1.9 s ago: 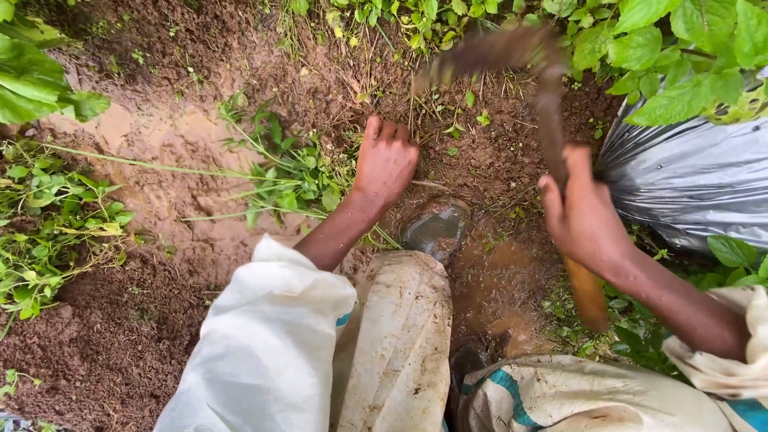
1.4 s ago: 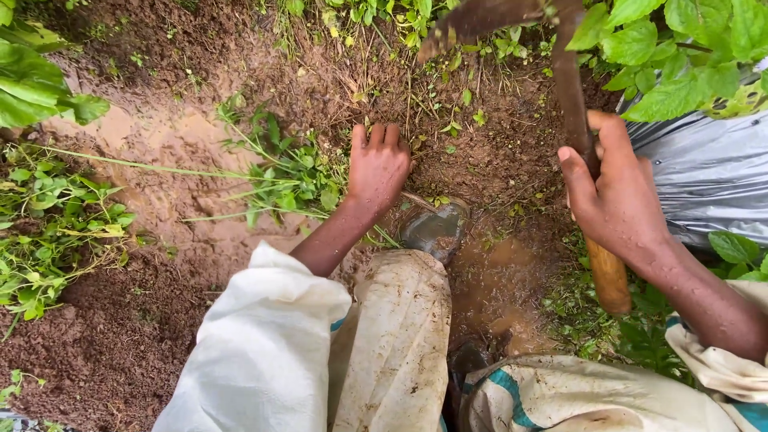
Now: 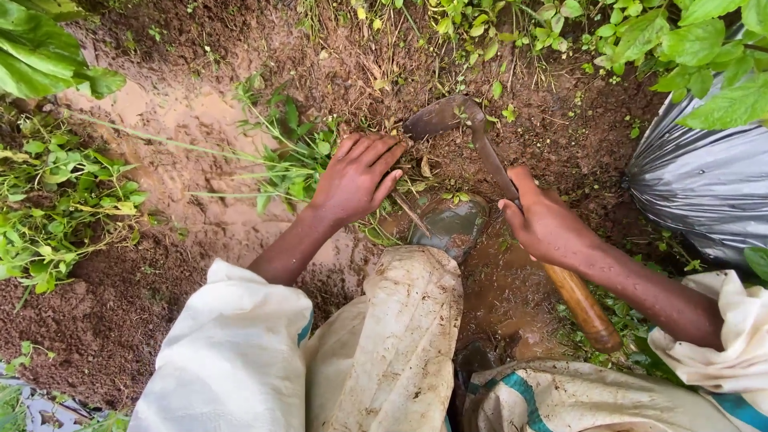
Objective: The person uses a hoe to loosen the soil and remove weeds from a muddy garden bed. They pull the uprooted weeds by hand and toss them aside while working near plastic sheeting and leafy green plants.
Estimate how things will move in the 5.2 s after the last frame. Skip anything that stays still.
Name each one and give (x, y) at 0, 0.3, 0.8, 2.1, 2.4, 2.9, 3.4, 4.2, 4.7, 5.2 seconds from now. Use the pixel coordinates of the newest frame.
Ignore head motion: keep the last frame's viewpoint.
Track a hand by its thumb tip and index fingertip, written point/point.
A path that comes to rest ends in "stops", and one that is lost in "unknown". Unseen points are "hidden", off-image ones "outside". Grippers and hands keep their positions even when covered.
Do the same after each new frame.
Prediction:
sickle-shaped hoe with wooden handle: (502, 182) (529, 194) (580, 108) (610, 94) (651, 92) (709, 57) (690, 118) outside outside (746, 178)
short brown stick: (410, 214) (399, 231) (398, 221) (398, 221) (398, 221) (398, 221) (398, 221) (398, 221) hidden hidden
left hand: (401, 172)/(404, 147) (403, 188)/(404, 161) (397, 103)/(383, 73) (452, 94)/(446, 88) (510, 78)/(525, 32) outside outside (586, 210)/(626, 175) (625, 65)/outside (625, 44)/outside
right hand: (511, 209)/(504, 192) (532, 219)/(524, 201) (569, 144)/(578, 114) (585, 144)/(596, 111) (615, 138)/(640, 100) (672, 93)/(664, 108) (657, 148)/(674, 167) outside outside (694, 218)/(695, 197)

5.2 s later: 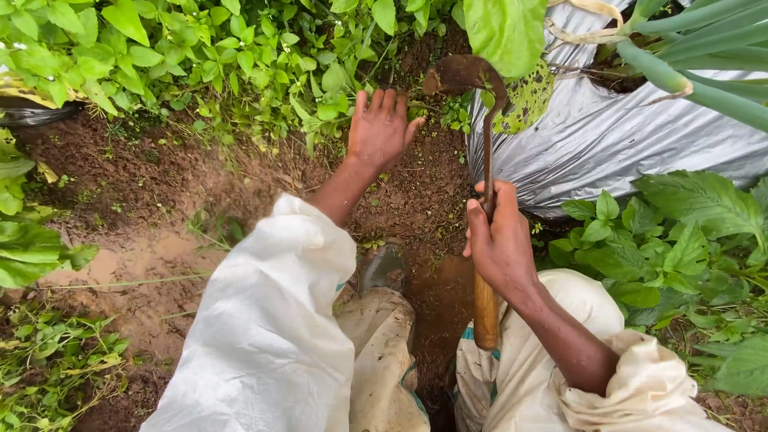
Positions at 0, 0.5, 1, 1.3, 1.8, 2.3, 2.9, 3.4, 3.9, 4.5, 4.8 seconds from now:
sickle-shaped hoe with wooden handle: (488, 174) (502, 145) (489, 152) (489, 146) (479, 158) (489, 180) (502, 185) (489, 165) (479, 169) (514, 141) (511, 157)
leafy weed clump with long stem: (336, 102) (343, 115) (341, 121) (342, 127) stops
left hand: (422, 119)/(401, 99) (400, 117)/(392, 117) (402, 123)/(399, 122) (404, 130)/(400, 127) (407, 130)/(404, 129) (404, 128)/(399, 133) (396, 129)/(391, 129) (404, 127)/(398, 128) (409, 131)/(403, 133) stops
right hand: (476, 205)/(476, 193) (481, 179)/(482, 161) (471, 182)/(471, 166) (471, 181)/(471, 161) (468, 181)/(465, 169) (481, 197)/(477, 189) (492, 210)/(488, 202) (480, 186)/(477, 171) (473, 192)/(468, 189) (495, 177)/(490, 167) (499, 184)/(493, 178)

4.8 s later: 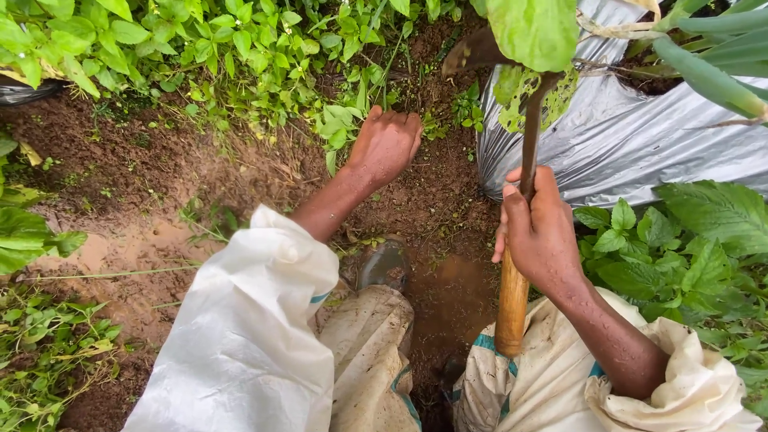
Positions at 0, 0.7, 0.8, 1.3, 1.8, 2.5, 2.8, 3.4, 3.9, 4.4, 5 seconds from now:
sickle-shaped hoe with wooden handle: (528, 162) (497, 183) (506, 175) (544, 159) (520, 175) (512, 193) (509, 195) (486, 224) (466, 246) (462, 246) (459, 246)
leafy weed clump with long stem: (344, 122) (348, 124) (348, 129) (352, 133) (351, 138) (235, 228) (232, 265) stops
left hand: (416, 130)/(409, 129) (418, 136)/(411, 140) (414, 141)/(407, 144) (413, 151)/(410, 151) (405, 152)/(400, 155) (313, 213)/(316, 222) (310, 253)/(301, 262) (396, 134)/(403, 118) (477, 142)/(478, 94) (460, 117)/(473, 100) (457, 117)/(463, 119)
right hand: (514, 190)/(506, 183) (487, 205)/(484, 201) (495, 201)/(488, 192) (523, 196)/(517, 183) (503, 206)/(501, 200) (500, 211)/(496, 201) (496, 211)/(493, 201) (476, 252)/(478, 228) (466, 263)/(463, 265) (454, 264)/(455, 265) (450, 263)/(452, 262)

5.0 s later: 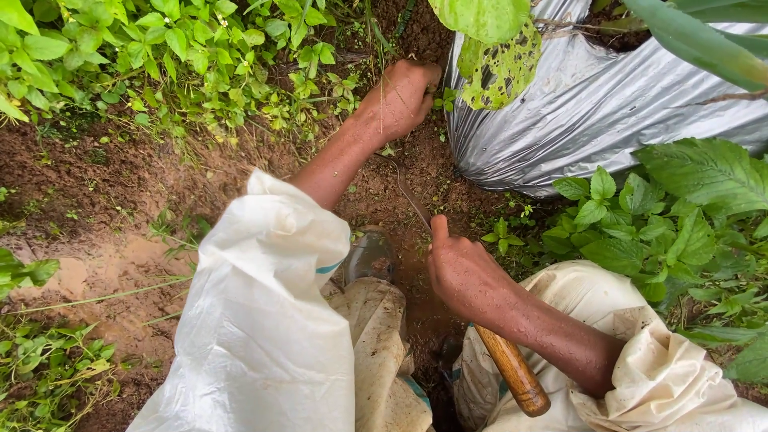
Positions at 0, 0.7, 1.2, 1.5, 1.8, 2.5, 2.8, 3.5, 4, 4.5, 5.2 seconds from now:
sickle-shaped hoe with wooden handle: (434, 234) (455, 218) (442, 225) (430, 228) (428, 228) (431, 229) (432, 223) (443, 226) (484, 148) (472, 112) (453, 147)
small green seedling: (445, 100) (445, 100) (445, 100) (445, 100) (445, 100) (417, 81) hidden hidden hidden hidden hidden
left hand: (423, 95)/(430, 97) (315, 172)/(309, 161) (307, 222)/(287, 229) (370, 141)/(367, 124) (445, 116)/(437, 74) (407, 93)/(422, 100) (375, 126)/(378, 134) (315, 233)/(298, 226) (381, 97)/(362, 65) (365, 103)/(342, 104) (344, 115)/(343, 104)
right hand: (427, 253)/(430, 251) (445, 232)/(447, 221) (431, 237)/(439, 227) (426, 241)/(432, 241) (419, 248)/(426, 245) (424, 246)/(423, 238) (427, 242)/(430, 242) (432, 231)/(437, 226) (472, 167)/(467, 142) (464, 129)/(451, 109) (453, 166)/(439, 153)

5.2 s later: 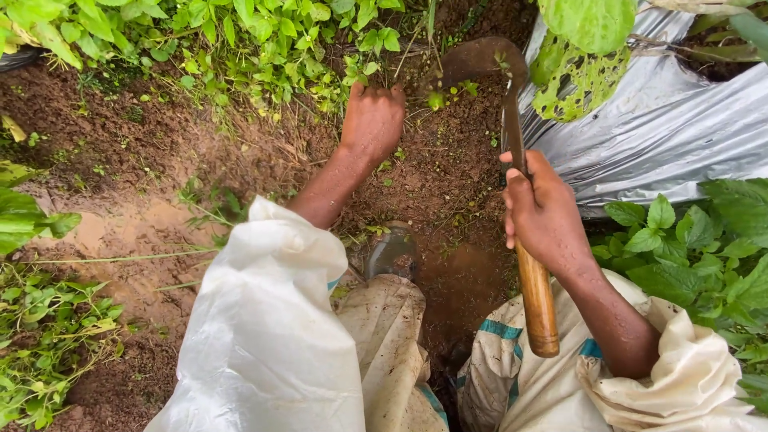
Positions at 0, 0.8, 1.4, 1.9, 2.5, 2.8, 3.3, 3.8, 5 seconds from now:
sickle-shaped hoe with wooden handle: (515, 156) (566, 137) (571, 142) (566, 140) (571, 143) (570, 146) (555, 144) (520, 141) (518, 129)
left hand: (392, 106)/(392, 94) (392, 90)/(420, 61) (434, 111)/(435, 76) (428, 111)/(433, 106) (423, 116)/(431, 105) (421, 128)/(421, 112) (419, 130)/(427, 115) (349, 168)/(359, 169) (423, 135)/(413, 97)
right hand: (513, 176)/(497, 160) (553, 168)/(539, 147) (559, 171)/(545, 150) (554, 173)/(539, 150) (562, 172)/(546, 150) (558, 172)/(543, 150) (546, 169)/(530, 152) (510, 166)/(500, 152) (505, 147)/(500, 137)

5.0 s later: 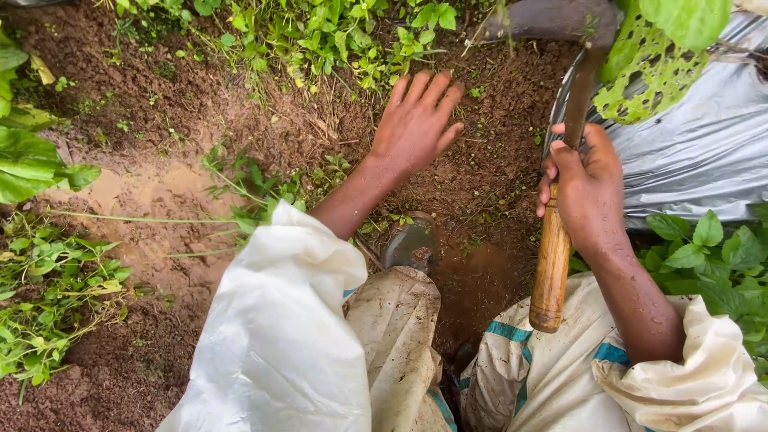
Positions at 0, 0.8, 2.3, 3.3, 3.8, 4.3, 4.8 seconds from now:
sickle-shaped hoe with wooden handle: (574, 126) (524, 118) (507, 105) (495, 116) (522, 103) (508, 135) (504, 138)
left hand: (464, 125)/(458, 85) (385, 68)/(389, 45) (378, 83)/(390, 66) (404, 89)/(359, 45) (368, 82)/(358, 68) (363, 81)/(359, 65) (402, 80)/(360, 61)
right hand: (557, 144)/(552, 133) (510, 131)/(506, 128) (495, 119)/(493, 131) (486, 134)/(488, 107) (504, 127)/(513, 111) (500, 162)/(503, 151) (491, 165)/(499, 154)

